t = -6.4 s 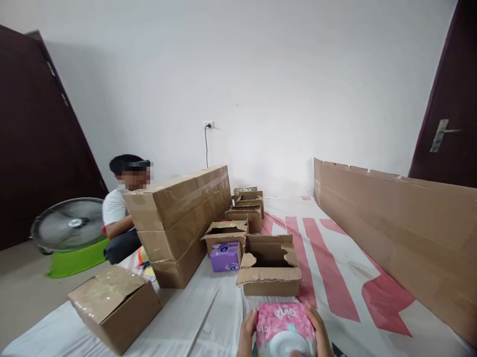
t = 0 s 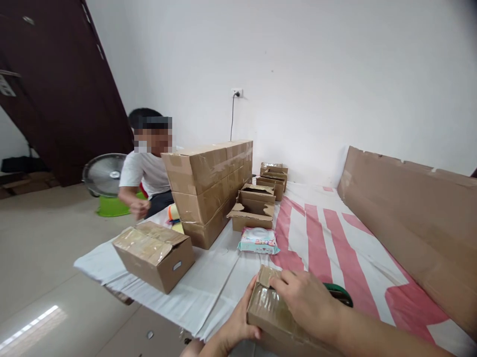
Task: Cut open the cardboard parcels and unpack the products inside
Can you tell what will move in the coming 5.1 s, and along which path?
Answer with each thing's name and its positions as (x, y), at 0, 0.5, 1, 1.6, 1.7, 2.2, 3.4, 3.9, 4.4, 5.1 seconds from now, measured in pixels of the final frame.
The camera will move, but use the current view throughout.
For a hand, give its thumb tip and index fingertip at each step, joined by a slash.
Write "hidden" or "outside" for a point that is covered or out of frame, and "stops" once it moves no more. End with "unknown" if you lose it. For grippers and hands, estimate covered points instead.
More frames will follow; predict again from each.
taped cardboard parcel: (282, 317) (282, 314) (295, 320) (305, 322) (306, 322) (303, 321) stops
green utility knife: (335, 294) (347, 307) (388, 323) (454, 346) (451, 346) hidden outside outside outside outside
left hand: (253, 339)/(260, 274) (255, 337)/(261, 273) (261, 344)/(264, 277) (259, 347)/(263, 277) (259, 347)/(263, 277) (260, 342)/(264, 278) (270, 301)/(277, 287) (269, 303)/(274, 284) stops
right hand: (286, 294)/(273, 290) (291, 308)/(283, 293) (325, 317)/(312, 303) (369, 322)/(347, 319) (369, 325)/(352, 323) (365, 353)/(348, 341) outside/(376, 348) outside/(380, 333) outside/(344, 346) outside/(344, 345)

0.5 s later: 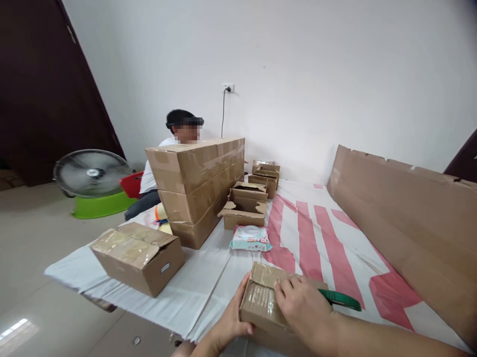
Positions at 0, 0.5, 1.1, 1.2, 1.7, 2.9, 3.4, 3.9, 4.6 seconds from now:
taped cardboard parcel: (274, 309) (286, 314) (296, 315) stops
green utility knife: (335, 298) (372, 310) (428, 326) (425, 326) hidden (373, 356) (382, 343) (339, 353) (347, 351)
left hand: (247, 334)/(253, 271) (253, 340)/(256, 275) (252, 344)/(255, 274) (252, 343)/(255, 274) (252, 339)/(256, 275) (262, 298)/(269, 284) (261, 299)/(266, 281) stops
right hand: (282, 303)/(275, 289) (315, 309)/(302, 296) (355, 311)/(335, 310) (355, 314)/(339, 313) (351, 340)/(336, 330) outside/(361, 334) outside/(365, 320) outside/(332, 335) outside/(332, 335)

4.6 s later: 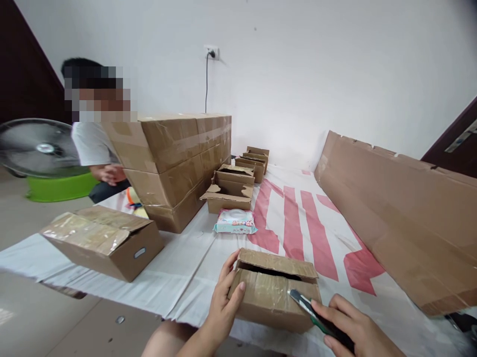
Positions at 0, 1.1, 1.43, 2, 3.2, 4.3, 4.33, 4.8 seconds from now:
green utility knife: (320, 320) (313, 321) (304, 320) (302, 295) (346, 324) stops
left hand: (242, 281)/(248, 260) (242, 282)/(247, 261) (244, 283)/(248, 260) (244, 283)/(249, 261) (244, 283)/(251, 267) (242, 283)/(247, 261) (241, 282)/(246, 261) (245, 282)/(250, 273)
right hand: (328, 336)/(308, 307) (326, 344)/(304, 310) (308, 343)/(291, 307) (308, 309)/(296, 280) (278, 282)/(272, 287) (311, 252)/(305, 253) (309, 252)/(303, 254) (289, 257)/(283, 259)

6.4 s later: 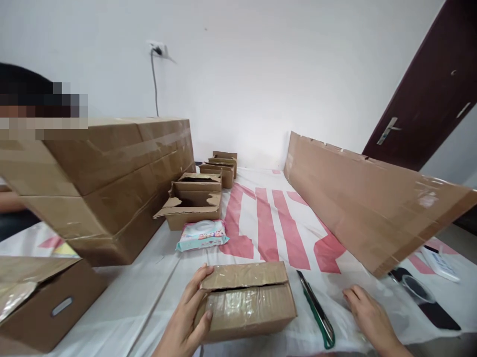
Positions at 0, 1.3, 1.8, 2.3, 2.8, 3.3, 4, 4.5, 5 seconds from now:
green utility knife: (316, 308) (316, 308) (311, 273) (280, 288) (277, 290) (285, 296) (273, 286) (279, 283) (303, 285)
left hand: (211, 305)/(217, 277) (212, 305)/(221, 283) (213, 306)/(220, 284) stops
right hand: (348, 298)/(341, 296) (318, 307)/(316, 293) (318, 283)/(311, 266) (292, 291)/(280, 275) (285, 296)/(275, 278) (278, 288)/(272, 277) (287, 295)/(268, 280) (282, 289)/(276, 273) (305, 287)/(301, 277)

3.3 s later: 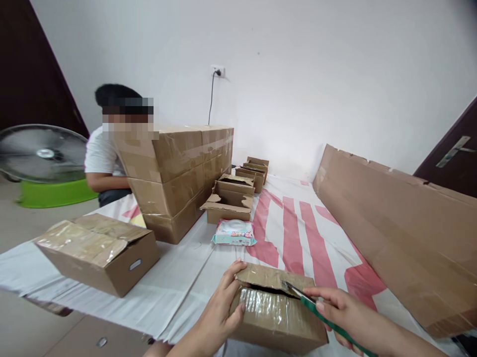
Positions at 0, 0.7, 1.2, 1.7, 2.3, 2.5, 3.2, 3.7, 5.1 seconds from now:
green utility knife: (322, 314) (307, 301) (311, 299) (330, 312) (341, 329) stops
right hand: (311, 304)/(301, 291) (319, 315)/(300, 293) (314, 307)/(305, 289) (332, 314)/(328, 302) (301, 288)/(286, 287) (291, 287)/(278, 285) (287, 290)/(284, 298) (281, 280)/(279, 289) (285, 242)/(284, 247)

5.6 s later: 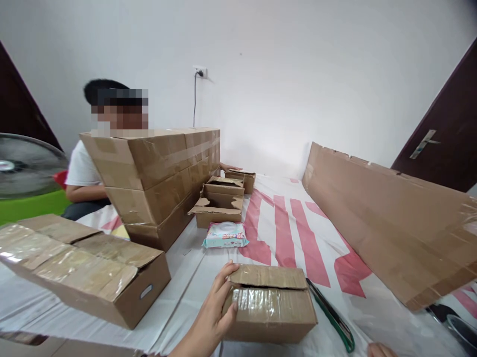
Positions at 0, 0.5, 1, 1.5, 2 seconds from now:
taped cardboard parcel: (271, 301) (270, 306) (271, 320) (269, 321) (232, 265)
green and white milk carton: hidden (262, 311) (262, 311) (261, 320) (313, 269)
left hand: (238, 301)/(243, 278) (230, 331)/(241, 318) outside (242, 342)/(215, 278) (209, 283)/(205, 257)

